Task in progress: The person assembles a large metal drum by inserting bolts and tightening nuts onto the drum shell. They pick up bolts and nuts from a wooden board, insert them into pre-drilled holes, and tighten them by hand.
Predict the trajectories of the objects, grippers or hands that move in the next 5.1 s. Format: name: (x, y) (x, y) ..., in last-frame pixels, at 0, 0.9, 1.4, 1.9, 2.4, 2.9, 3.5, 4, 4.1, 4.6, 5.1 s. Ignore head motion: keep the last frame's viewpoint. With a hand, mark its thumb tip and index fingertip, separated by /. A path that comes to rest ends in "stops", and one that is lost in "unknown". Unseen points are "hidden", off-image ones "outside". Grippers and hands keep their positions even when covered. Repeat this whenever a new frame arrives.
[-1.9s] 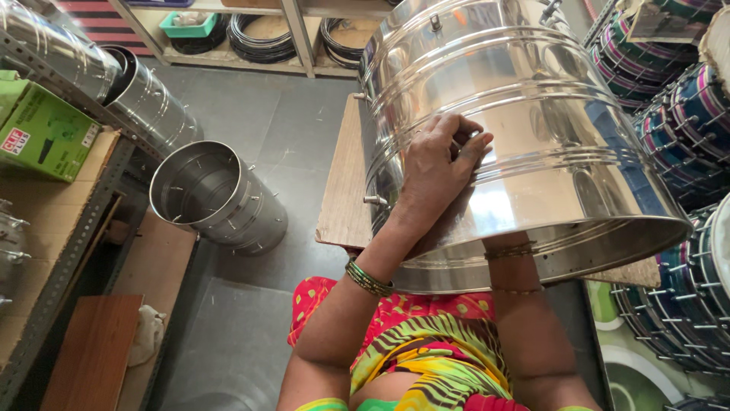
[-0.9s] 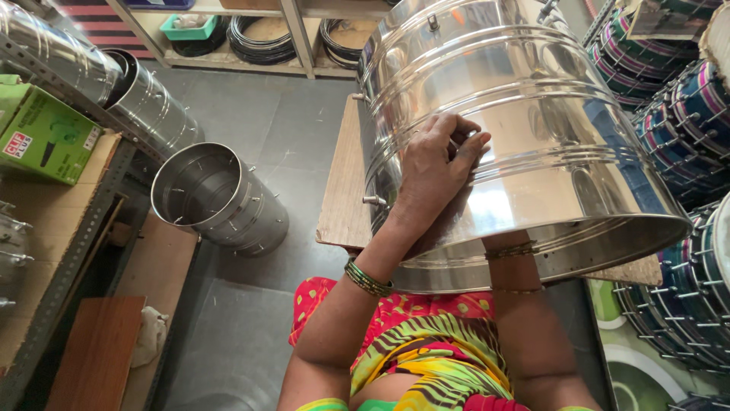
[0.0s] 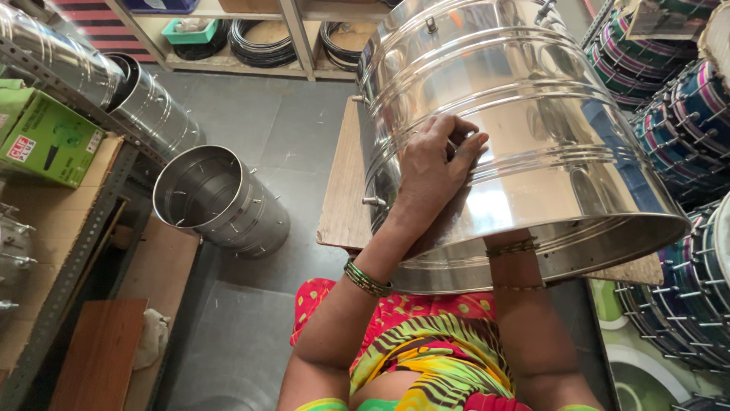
large shiny steel drum shell: (511, 142) (509, 138) (510, 140) (513, 142) (512, 143) (511, 142) (512, 142) (508, 137) (507, 138) (499, 136) (493, 152)
small metal lug bolt: (453, 145) (449, 142) (454, 141) (464, 142) (459, 142) (459, 141) (460, 142) (454, 136) (453, 136) (453, 131) (306, 208)
left hand: (483, 136)/(470, 135) (479, 134)/(467, 131) (482, 137)/(469, 131) (489, 145)/(474, 135) (484, 146)/(472, 133) (482, 146)/(470, 135) (484, 146)/(472, 135) (479, 139)/(467, 130) (478, 138)/(467, 127) (474, 135)/(463, 123) (454, 248)/(442, 184)
right hand: (506, 160)/(486, 145) (499, 163)/(480, 151) (501, 165)/(483, 154) (494, 168)/(479, 159) (495, 168)/(480, 161) (491, 168)/(478, 162) (488, 167)/(476, 162) (486, 160)/(474, 157) (482, 160)/(470, 157) (479, 149)/(467, 148) (535, 252)/(524, 252)

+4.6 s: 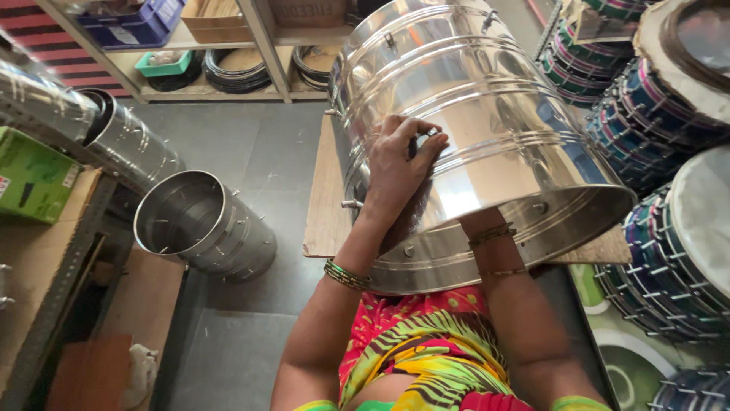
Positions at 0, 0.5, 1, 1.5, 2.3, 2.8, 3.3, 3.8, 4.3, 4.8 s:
large shiny steel drum shell: (469, 139) (461, 153) (464, 146) (435, 157) (414, 178) (416, 186) (417, 179) (414, 171) (424, 172) (398, 181)
small metal lug bolt: (424, 137) (288, 229) stops
left hand: (444, 139)/(433, 129) (436, 245)/(419, 186) (389, 244)/(401, 206) (314, 279)/(307, 230) (303, 281)/(299, 285) (308, 286)/(293, 264) (363, 305)/(332, 223) (410, 252)/(373, 186) (419, 248)/(380, 178) (321, 257)/(295, 194)
right hand: (454, 153)/(443, 154) (517, 247)/(507, 248) (564, 241)/(580, 237) (531, 265)/(532, 284) (539, 258)/(546, 258) (547, 284)/(552, 290) (546, 290)/(550, 301) (540, 288)/(543, 297) (516, 288)/(528, 298) (507, 303)/(517, 305)

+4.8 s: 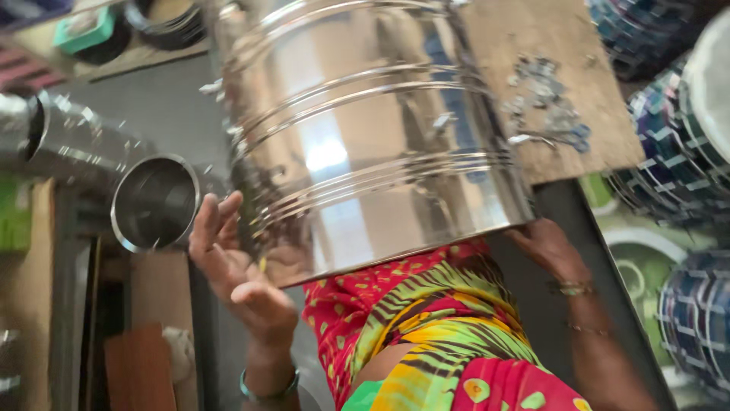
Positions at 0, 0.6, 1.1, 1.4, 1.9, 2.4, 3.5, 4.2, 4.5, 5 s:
large shiny steel drum shell: (367, 126) (367, 120) (371, 120) (375, 119) (385, 119) (389, 115) (401, 120) (388, 119) (371, 130) (339, 143)
blue-handled scissors: (565, 138) (565, 138) (565, 138) (565, 138) (565, 138) (565, 138) (565, 138) (569, 150) (564, 162) (616, 137)
left hand: (244, 290)/(210, 199) (361, 283)/(303, 199) (379, 281)/(373, 250) (383, 295)/(376, 265) (369, 302)/(370, 280) (348, 263)/(347, 238) (325, 251)/(322, 237) (326, 251)/(320, 232) (323, 252)/(320, 233) (336, 262)/(331, 236)
right hand: (507, 235)/(517, 234) (505, 244)/(512, 234) (499, 253)/(505, 240) (504, 258)/(508, 240) (510, 257)/(514, 242) (534, 233)/(539, 223) (574, 154)/(566, 135) (582, 153)/(585, 147) (575, 163)/(575, 164) (639, 121)/(642, 128)

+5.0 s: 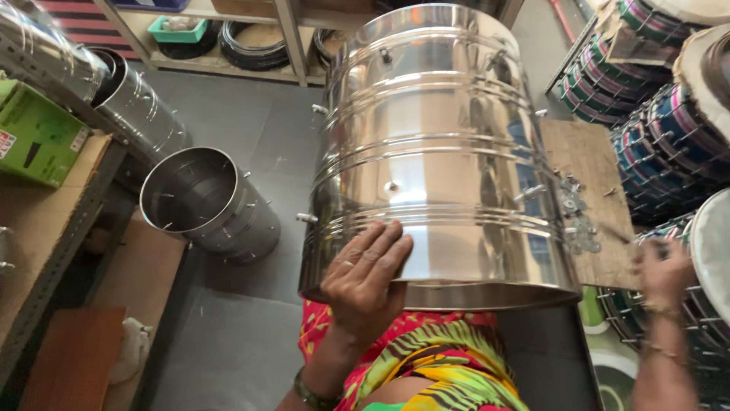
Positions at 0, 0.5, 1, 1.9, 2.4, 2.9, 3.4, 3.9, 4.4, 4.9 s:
large shiny steel drum shell: (436, 162) (413, 162) (406, 167) (429, 163) (430, 158) (433, 152) (437, 162) (448, 166) (446, 172) (443, 178)
blue-handled scissors: (627, 240) (573, 228) (374, 186) (369, 174) (367, 169) (398, 122) (420, 151) (476, 179) (402, 220) (374, 233)
left hand: (395, 261)/(404, 234) (412, 275)/(417, 245) (416, 278)/(417, 249) (414, 288)/(415, 267) (405, 280)/(423, 263) (411, 283)/(423, 264) (413, 279)/(421, 265) (411, 290)/(420, 273) (409, 277)/(411, 262) (407, 273)/(402, 255)

